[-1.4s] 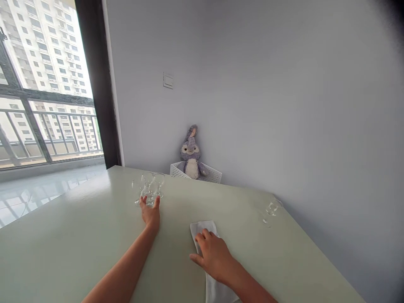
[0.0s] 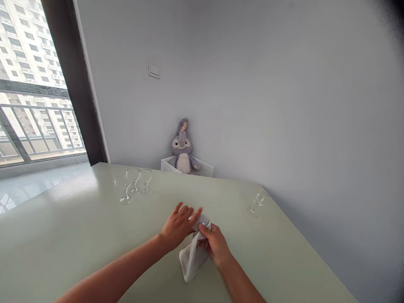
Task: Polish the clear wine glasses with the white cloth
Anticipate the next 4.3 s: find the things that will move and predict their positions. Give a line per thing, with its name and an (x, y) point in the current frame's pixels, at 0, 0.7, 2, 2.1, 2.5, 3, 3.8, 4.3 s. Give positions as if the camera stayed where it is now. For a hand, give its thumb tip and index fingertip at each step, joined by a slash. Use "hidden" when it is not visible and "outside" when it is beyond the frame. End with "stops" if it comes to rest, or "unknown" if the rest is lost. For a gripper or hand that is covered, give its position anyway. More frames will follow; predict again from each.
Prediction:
white cloth: (195, 251) (193, 253) (209, 226) (208, 218) (205, 236) (204, 225) (185, 260) (185, 260)
clear wine glass: (199, 222) (196, 226) (206, 217) (205, 214) (209, 217) (192, 213) (206, 215) (242, 199)
left hand: (194, 225)/(202, 211) (188, 235)/(192, 218) (199, 223)/(201, 209) (199, 219)/(201, 206) (207, 226)/(211, 215) (197, 209)/(192, 202) (213, 227)/(205, 200) (177, 225)/(178, 209)
right hand: (201, 223)/(198, 228) (200, 228)/(197, 230) (217, 215)/(211, 218) (214, 217)/(207, 214) (208, 220)/(202, 225) (204, 228)/(200, 224) (209, 224)/(207, 228) (239, 205)/(238, 207)

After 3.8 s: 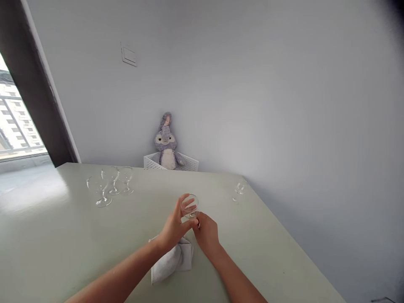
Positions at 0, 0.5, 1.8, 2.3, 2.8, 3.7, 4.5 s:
white cloth: (171, 261) (171, 261) (176, 230) (169, 214) (176, 210) (189, 216) (193, 202)
clear wine glass: (191, 209) (224, 190) (219, 187) stops
clear wine glass: (126, 180) (126, 180) (142, 180) (167, 196) (172, 206) (178, 209) (182, 197)
left hand: (197, 219)/(189, 194) (162, 222)/(163, 206) (149, 186)/(145, 183) (164, 203)/(166, 191) (172, 209)/(173, 197) (180, 224)/(184, 204) (179, 204)/(181, 204)
right hand: (194, 217)/(193, 221) (222, 196)/(222, 198) (184, 200)/(184, 208) (174, 202)/(168, 195) (174, 210)/(172, 211) (192, 236)/(191, 244) (191, 213)/(191, 220)

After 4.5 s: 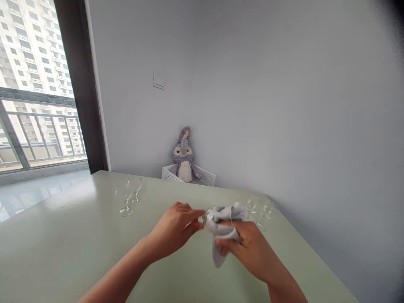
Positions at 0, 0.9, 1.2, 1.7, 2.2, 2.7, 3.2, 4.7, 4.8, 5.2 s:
white cloth: (224, 227) (208, 222) (233, 204) (211, 203) (228, 206) (207, 226) (210, 214) (170, 274) stops
clear wine glass: (210, 219) (189, 224) (197, 212) (193, 206) (212, 211) (208, 205) (178, 197) (237, 207) (237, 206) (236, 202)
left hand: (203, 225)/(204, 225) (190, 230)/(197, 230) (198, 211)/(204, 217) (187, 208)/(195, 203) (209, 224)/(212, 205) (204, 214)/(206, 198) (185, 194)/(183, 185) (200, 214)/(194, 192) (200, 215)/(195, 192) (196, 208)/(191, 190)
right hand: (218, 239)/(218, 247) (210, 235)/(202, 237) (235, 213)/(222, 208) (205, 229)/(201, 211) (239, 198)/(230, 201) (211, 214)/(202, 209) (215, 210)/(214, 215) (233, 210)/(230, 213) (234, 210)/(231, 213) (255, 223)/(261, 219)

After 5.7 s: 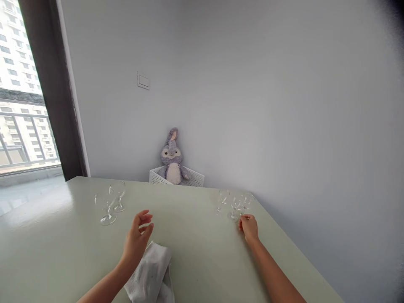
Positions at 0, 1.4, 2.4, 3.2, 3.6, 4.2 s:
white cloth: (152, 274) (142, 300) (162, 251) (168, 238) (166, 232) (161, 228)
clear wine glass: (105, 207) (115, 200) (161, 220) (165, 230) (165, 226) (162, 224)
left hand: (152, 221)/(149, 212) (129, 208)/(120, 204) (162, 227)/(158, 212) (171, 228)/(172, 223) (169, 224)/(169, 222) (169, 227)/(165, 219)

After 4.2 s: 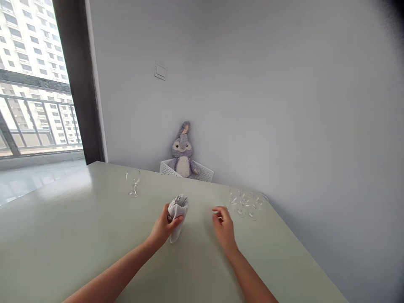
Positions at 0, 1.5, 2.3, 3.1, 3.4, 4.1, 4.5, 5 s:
white cloth: (177, 215) (196, 226) (219, 235) (208, 230) (210, 219) (196, 218) (186, 228) (178, 229)
clear wine glass: (176, 212) (194, 223) (204, 242) (198, 228) (202, 234) (204, 207) (180, 213) (171, 214)
left hand: (181, 216)/(177, 208) (186, 229)/(198, 210) (199, 233)/(191, 255) (189, 233)/(193, 225) (194, 240)/(197, 231) (195, 222)/(199, 206) (189, 210)/(183, 200) (172, 204)/(168, 206)
right hand: (216, 214)/(212, 208) (198, 235)/(200, 245) (223, 252)/(225, 258) (204, 210)/(196, 214) (213, 203)/(209, 203) (197, 209)/(195, 208) (185, 228)/(182, 222) (177, 231)/(177, 213)

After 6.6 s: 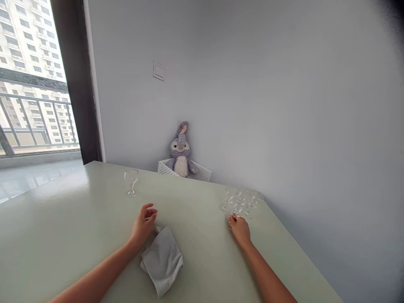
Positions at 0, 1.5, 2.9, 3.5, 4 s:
white cloth: (162, 260) (173, 233) (196, 241) (215, 242) (216, 218)
clear wine glass: (131, 181) (158, 190) (185, 231) (195, 237) (196, 214)
left hand: (156, 213)/(154, 206) (162, 195)/(159, 193) (187, 225)/(188, 236) (194, 229)/(194, 258) (196, 220)/(193, 229)
right hand: (230, 216)/(230, 224) (189, 218)/(188, 222) (204, 238)/(195, 242) (217, 241)/(206, 248) (215, 242)/(206, 220)

